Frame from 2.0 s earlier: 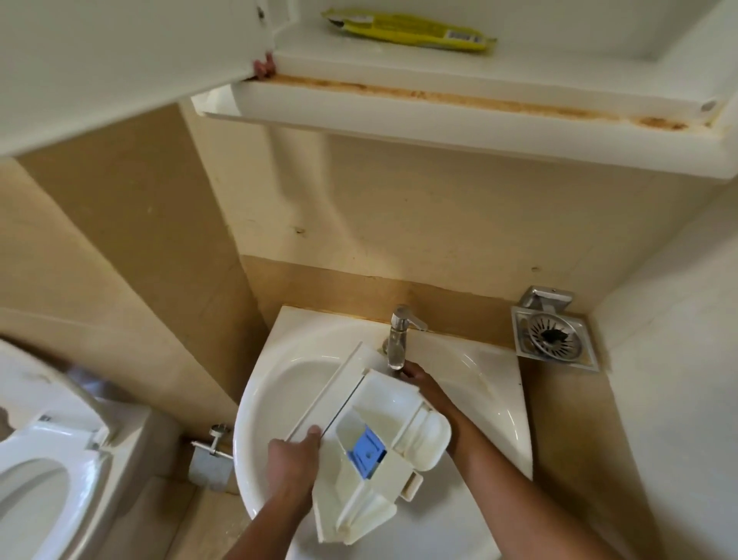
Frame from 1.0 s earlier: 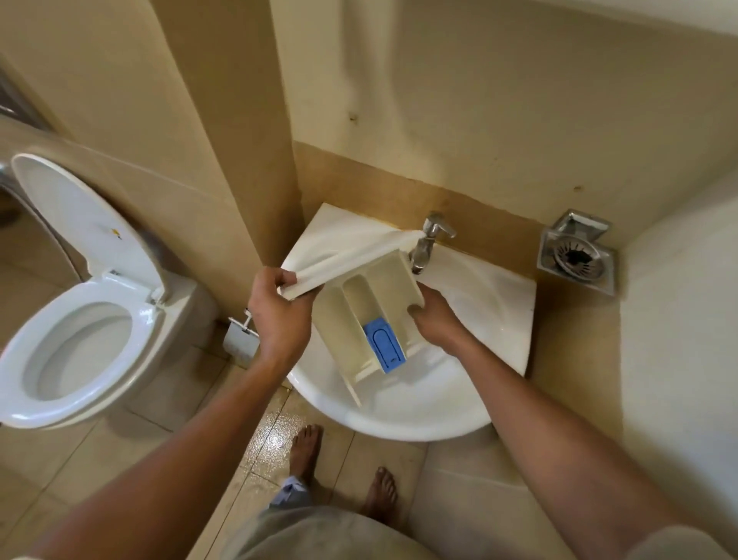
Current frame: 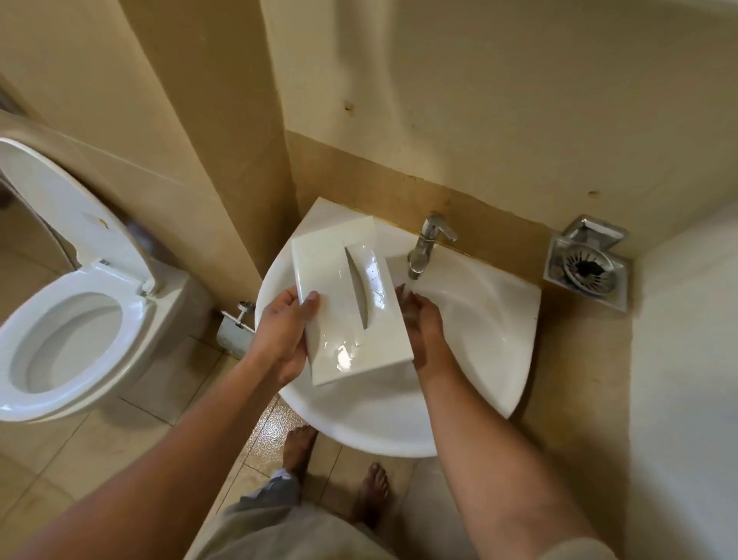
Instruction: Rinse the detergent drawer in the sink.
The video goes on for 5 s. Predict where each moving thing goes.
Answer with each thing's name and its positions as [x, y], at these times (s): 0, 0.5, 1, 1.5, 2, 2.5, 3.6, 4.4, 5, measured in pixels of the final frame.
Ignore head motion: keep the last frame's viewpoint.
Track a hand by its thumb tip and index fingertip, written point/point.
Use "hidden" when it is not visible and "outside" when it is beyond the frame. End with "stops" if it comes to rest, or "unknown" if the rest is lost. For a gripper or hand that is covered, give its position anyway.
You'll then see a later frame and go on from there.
white plastic detergent drawer: [352, 300] [351, 304] [364, 301] [393, 293] [376, 298] [371, 301] [331, 302] [355, 305] [379, 303]
left hand: [317, 297]/[320, 291] [325, 297]/[322, 295] [334, 287]/[332, 289] [347, 273]/[361, 274] [334, 283]/[353, 282] [316, 283]/[339, 290] [291, 273]/[288, 313] [319, 277]/[323, 294] [344, 300]/[352, 290]

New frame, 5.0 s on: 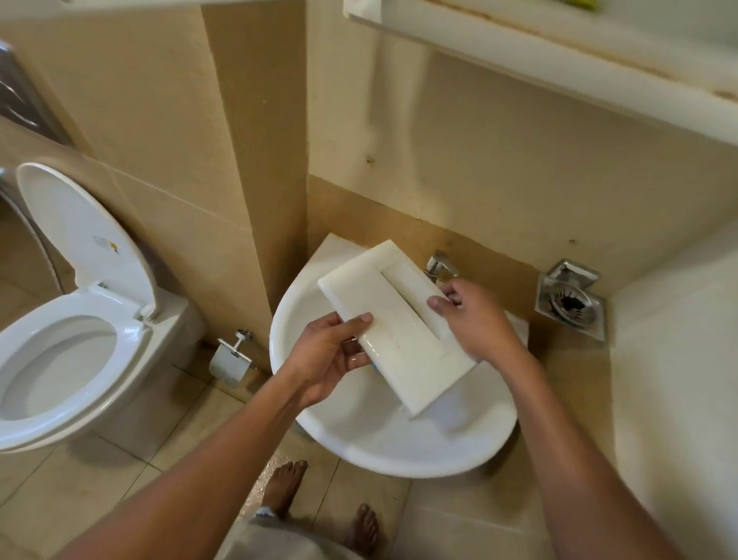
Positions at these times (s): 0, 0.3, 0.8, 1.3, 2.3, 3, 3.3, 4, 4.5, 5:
white plastic detergent drawer: [398, 328] [388, 379] [387, 363] [414, 361] [390, 358] [397, 360] [389, 359] [406, 380] [401, 364] [378, 353]
left hand: [369, 323]/[374, 316] [336, 328]/[337, 349] [364, 328]/[371, 339] [394, 315]/[397, 313] [332, 291]/[343, 324] [374, 337]/[362, 361] [363, 365]/[366, 367] [396, 413]/[400, 407] [390, 376]/[393, 378] [355, 362]/[353, 363]
right hand: [428, 297]/[436, 299] [401, 333]/[407, 330] [393, 342]/[408, 334] [460, 372]/[462, 369] [438, 336]/[436, 332] [423, 329]/[415, 321] [433, 325]/[438, 332] [479, 377]/[463, 403] [433, 389]/[437, 375] [407, 381]/[407, 364]

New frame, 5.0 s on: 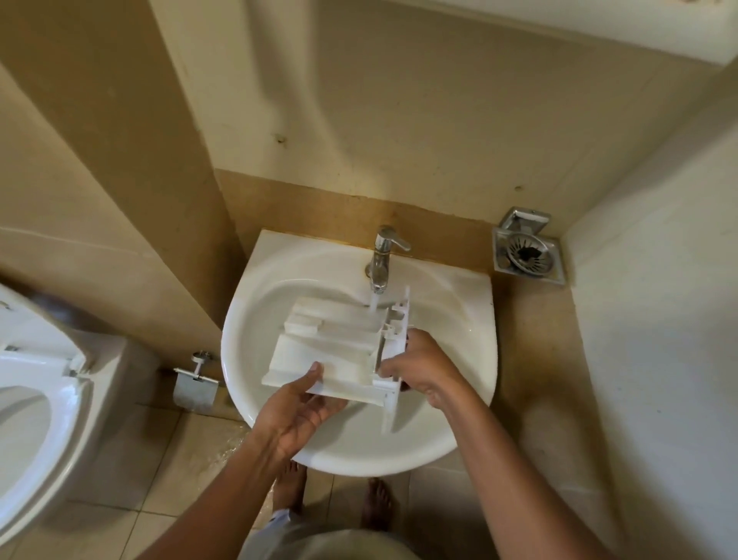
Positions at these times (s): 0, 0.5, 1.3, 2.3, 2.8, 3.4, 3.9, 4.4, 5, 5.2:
white plastic detergent drawer: [344, 352] [356, 374] [393, 364] [376, 354] [328, 339] [323, 338] [381, 349] [380, 359] [378, 359] [399, 349]
left hand: [321, 370]/[321, 367] [284, 339]/[325, 362] [387, 353]/[387, 359] [366, 366]/[381, 363] [320, 367]/[333, 354] [312, 363]/[319, 349] [365, 356]/[382, 355] [380, 333]/[384, 339] [394, 331]/[396, 329] [402, 355]/[403, 312]
right hand: [380, 375]/[378, 355] [424, 383]/[396, 348] [450, 346]/[420, 316] [422, 335]/[400, 310] [388, 323]/[381, 301] [378, 319]/[372, 305] [425, 373]/[420, 366] [398, 379]/[397, 392] [393, 306]/[399, 316] [399, 327]/[404, 327]

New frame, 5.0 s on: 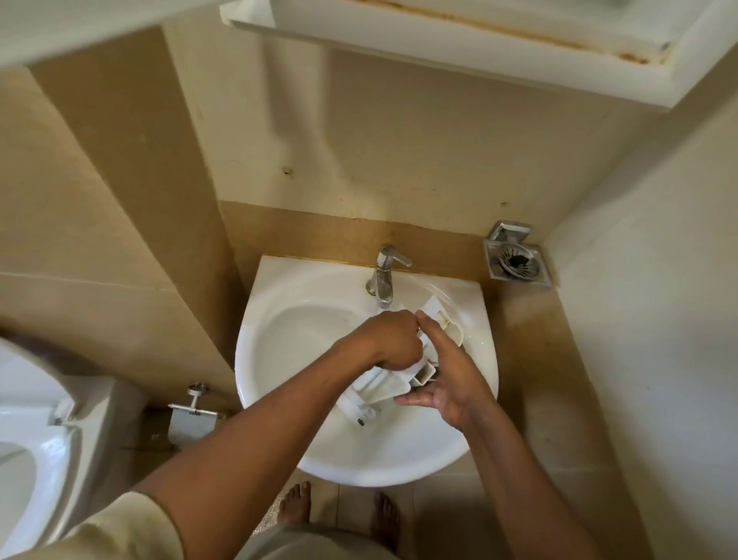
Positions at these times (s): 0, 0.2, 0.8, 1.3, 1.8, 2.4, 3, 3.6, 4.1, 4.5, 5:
white plastic detergent drawer: [401, 369] [420, 358] [371, 359] [426, 346] [435, 345] [394, 361] [383, 365] [398, 344] [386, 371] [388, 368] [380, 353]
left hand: [414, 342]/[412, 340] [426, 363]/[418, 324] [326, 360]/[334, 360] [346, 330]/[367, 342] [366, 312]/[383, 322] [327, 318]/[342, 331] [316, 358]/[314, 365] [322, 347]/[360, 361] [372, 349]/[381, 358] [370, 333]/[378, 339] [354, 331]/[371, 339]
right hand: [413, 318]/[413, 328] [419, 337]/[419, 338] [391, 328]/[398, 333] [465, 331]/[470, 341] [462, 333]/[463, 335] [430, 404]/[425, 371] [427, 374]/[415, 349] [417, 318]/[397, 318] [423, 420]/[387, 368] [439, 362]/[440, 388] [413, 349]/[435, 347]

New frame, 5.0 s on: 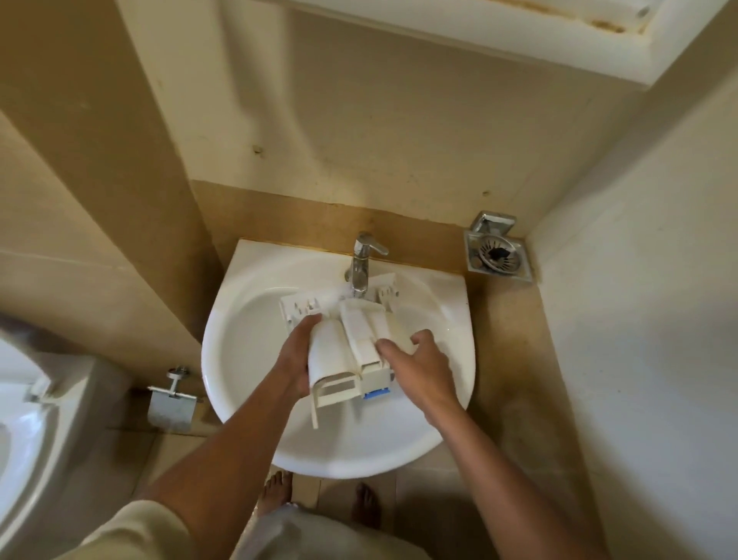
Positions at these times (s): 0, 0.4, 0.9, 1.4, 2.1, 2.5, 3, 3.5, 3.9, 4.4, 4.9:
white plastic detergent drawer: [348, 344] [345, 360] [335, 359] [346, 339] [336, 363] [350, 376] [331, 351] [327, 340] [345, 335] [294, 353] [294, 351]
left hand: [324, 321]/[342, 330] [306, 337]/[319, 345] [299, 332]/[315, 344] [314, 318]/[334, 327] [311, 375]/[336, 374] [325, 361]/[364, 383] [322, 328]/[350, 354] [356, 392]/[355, 358] [321, 376]/[321, 338] [269, 346]/[258, 323] [269, 343]/[264, 319]
right hand: [379, 341]/[404, 340] [376, 351]/[399, 343] [368, 342]/[391, 353] [378, 332]/[390, 358] [354, 339]/[378, 339] [360, 377]/[366, 320] [361, 372]/[339, 299] [361, 406]/[371, 364] [359, 416]/[358, 396] [364, 372]/[341, 359] [346, 303]/[346, 298]

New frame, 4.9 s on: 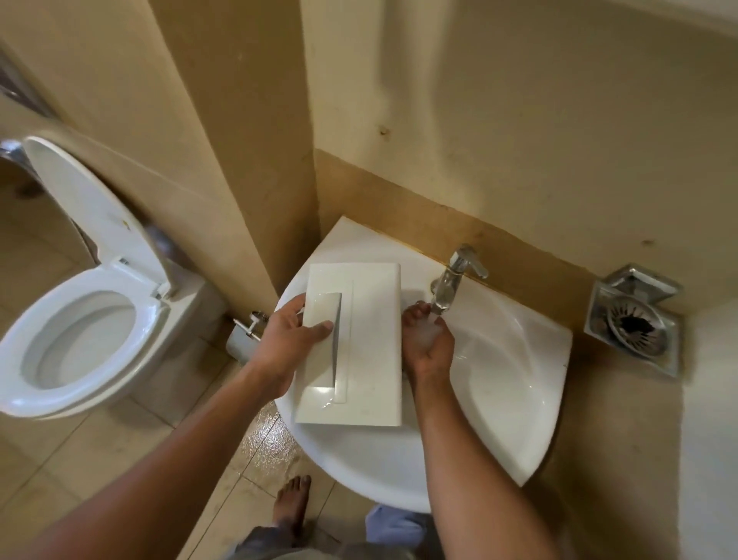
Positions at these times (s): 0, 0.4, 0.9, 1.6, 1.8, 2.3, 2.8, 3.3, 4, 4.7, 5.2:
white plastic detergent drawer: [352, 344] [356, 342] [371, 338] [379, 349] [380, 338] [363, 340] [366, 338] [377, 334] [394, 348] [425, 349] [413, 355]
left hand: [331, 327]/[334, 302] [337, 322]/[339, 297] [338, 294]/[349, 287] [339, 301]/[364, 301] [338, 295]/[362, 301] [315, 286]/[337, 299] [318, 282]/[331, 288] [324, 284]/[339, 292] [374, 282]/[377, 287] [382, 326]/[392, 312] [360, 311]/[366, 292]
right hand: [422, 314]/[423, 308] [414, 324]/[418, 322] [394, 323]/[373, 319] [344, 287]/[345, 260] [336, 348]/[345, 306] [446, 339]/[438, 332] [423, 315]/[414, 308] [476, 295]/[480, 293] [402, 376]/[415, 319] [422, 425]/[430, 378] [472, 289]/[470, 295]

